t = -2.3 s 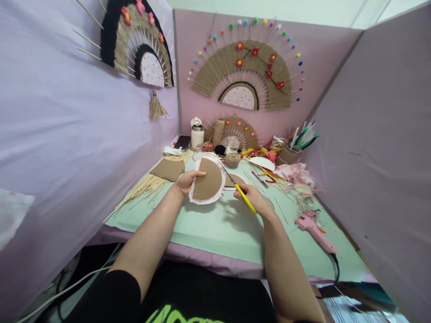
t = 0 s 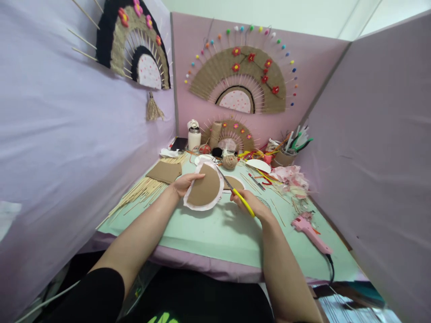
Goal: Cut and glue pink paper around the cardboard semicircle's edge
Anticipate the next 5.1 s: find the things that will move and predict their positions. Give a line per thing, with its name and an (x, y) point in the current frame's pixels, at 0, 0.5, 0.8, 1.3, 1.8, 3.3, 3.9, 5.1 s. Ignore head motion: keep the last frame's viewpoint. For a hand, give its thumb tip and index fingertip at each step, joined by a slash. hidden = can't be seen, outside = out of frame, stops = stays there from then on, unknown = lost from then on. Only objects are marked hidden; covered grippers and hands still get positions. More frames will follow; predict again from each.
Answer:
cardboard semicircle backed with pink paper: (205, 188) (204, 188) (203, 188) (202, 188) (201, 189) (200, 193) stops

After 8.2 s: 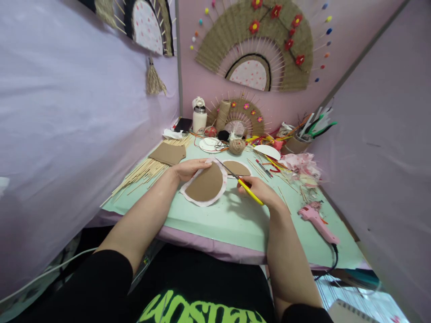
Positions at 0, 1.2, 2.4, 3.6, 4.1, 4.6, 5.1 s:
cardboard semicircle backed with pink paper: (205, 184) (205, 186) (205, 185) (205, 186) (204, 187) (206, 183) (214, 190)
scissors with yellow and red handles: (240, 182) (239, 183) (239, 183) (240, 183) (240, 183) (244, 174) (241, 178)
left hand: (212, 164)/(214, 167) (214, 168)/(216, 170) (214, 163)/(218, 168) (217, 163)/(218, 170) (218, 164)/(219, 171) (213, 160)/(216, 166) (221, 175)/(225, 171)
right hand: (241, 190)/(240, 190) (239, 191)/(238, 190) (240, 191)/(239, 191) (235, 189)/(241, 192) (236, 189)/(242, 192) (238, 179)/(241, 182) (239, 184)/(246, 180)

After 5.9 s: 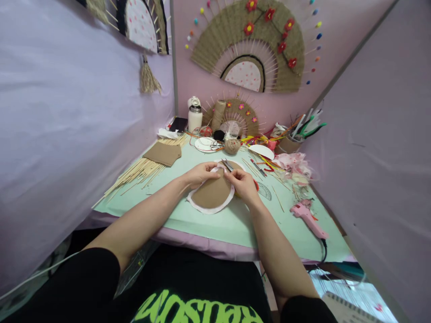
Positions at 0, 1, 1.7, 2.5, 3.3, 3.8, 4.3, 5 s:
cardboard semicircle backed with pink paper: (212, 190) (214, 186) (220, 181) (222, 175) (221, 179) (220, 176) (219, 175) (219, 172)
left hand: (222, 177)/(226, 168) (222, 175)/(224, 170) (226, 176)/(226, 175) (223, 169)/(226, 167) (223, 172)/(226, 169) (222, 171)/(225, 167) (222, 169)/(224, 166) (218, 164)/(222, 162)
right hand: (225, 173)/(229, 180) (228, 171)/(231, 179) (235, 167)/(236, 177) unknown

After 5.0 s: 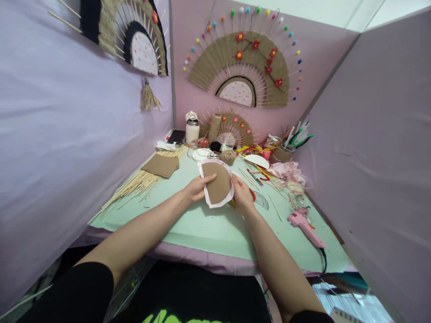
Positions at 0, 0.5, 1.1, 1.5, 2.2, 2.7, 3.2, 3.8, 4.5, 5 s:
cardboard semicircle backed with pink paper: (217, 183) (216, 181) (215, 180) (213, 176) (190, 159) (183, 154) (200, 149) (215, 166) (207, 161) (199, 157)
scissors with yellow and red handles: (234, 202) (234, 202) (234, 202) (234, 202) (234, 187) (230, 178) (238, 174) (265, 176) (259, 177) (236, 182)
left hand: (216, 176)/(219, 173) (216, 174)/(219, 172) (218, 175)/(221, 173) (215, 172)/(218, 169) (197, 162)/(196, 152) (195, 161)/(192, 148) (209, 156)/(208, 146) (225, 172)/(226, 166) (217, 165)/(217, 159) (210, 160)/(207, 154)

